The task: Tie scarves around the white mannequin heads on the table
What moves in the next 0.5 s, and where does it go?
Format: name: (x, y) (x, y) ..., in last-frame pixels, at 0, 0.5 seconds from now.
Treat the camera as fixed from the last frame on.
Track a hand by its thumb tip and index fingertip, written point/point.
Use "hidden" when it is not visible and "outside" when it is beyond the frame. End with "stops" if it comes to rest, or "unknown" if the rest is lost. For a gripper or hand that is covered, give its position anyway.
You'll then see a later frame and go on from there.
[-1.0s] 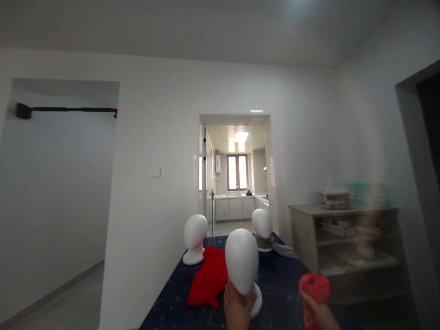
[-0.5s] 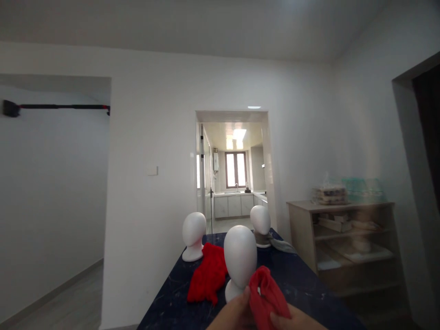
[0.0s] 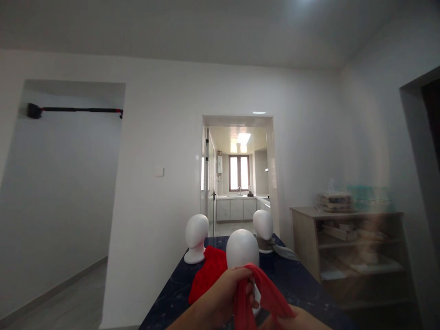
coral red scarf: (258, 288) (267, 278)
left hand: (254, 271)/(256, 281) (257, 219)/(257, 226)

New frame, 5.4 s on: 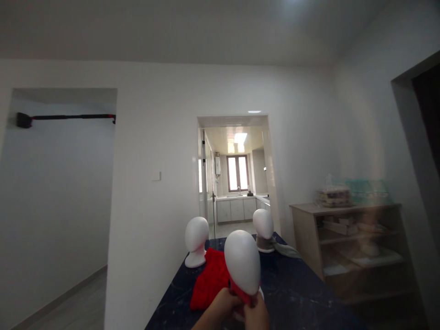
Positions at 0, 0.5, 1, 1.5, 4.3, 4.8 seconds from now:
coral red scarf: (243, 296) (243, 296) (246, 298) (244, 300) (261, 305) (263, 300)
left hand: (248, 304)/(243, 305) (245, 307)/(245, 306) (246, 303)/(244, 302) (242, 306)/(238, 306) (249, 325)/(238, 275) (250, 327)/(237, 275)

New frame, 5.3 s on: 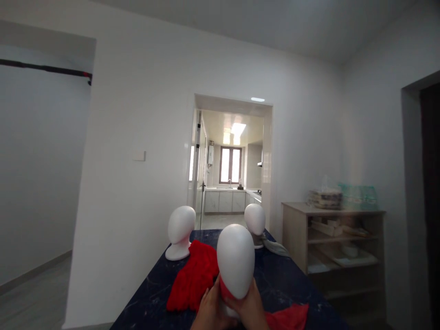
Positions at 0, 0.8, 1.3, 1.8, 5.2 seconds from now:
white mannequin head: (236, 266) (260, 247) (270, 238) (268, 239) (298, 252)
coral red scarf: (283, 318) (300, 291) (305, 282) (305, 284) (346, 316)
bright red sheer scarf: (194, 276) (194, 276) (194, 276) (194, 276) (240, 324)
left hand: (232, 324)/(224, 271) (234, 303)/(237, 300) (230, 310)/(237, 304) (232, 306)/(235, 303) outside

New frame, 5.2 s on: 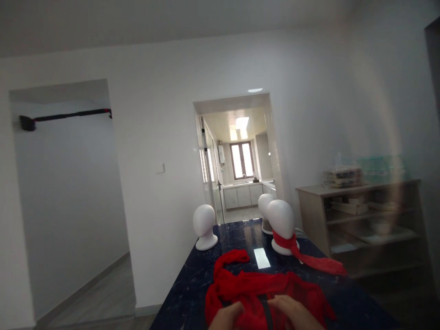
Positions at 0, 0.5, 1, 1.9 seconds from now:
bright red sheer scarf: (258, 291) (243, 247) (252, 191) (243, 183)
left hand: (249, 329)/(248, 326) (252, 198)/(253, 202) (237, 220)/(243, 198) (217, 158)/(218, 159)
right hand: outside/(267, 307) (238, 248)/(237, 236) (266, 175)/(271, 183) (273, 230)/(282, 232)

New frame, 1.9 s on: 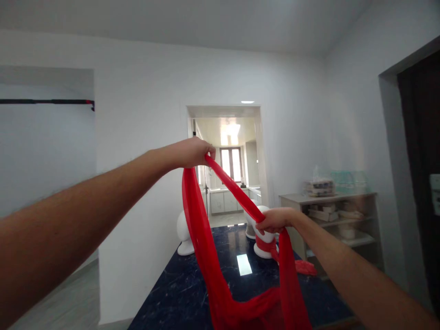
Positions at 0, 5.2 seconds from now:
bright red sheer scarf: (230, 188) (280, 248)
white mannequin head: (184, 231) (231, 253)
left hand: (208, 163)/(209, 164) (241, 278)/(225, 263)
right hand: (255, 233)/(262, 235) (275, 245)/(269, 239)

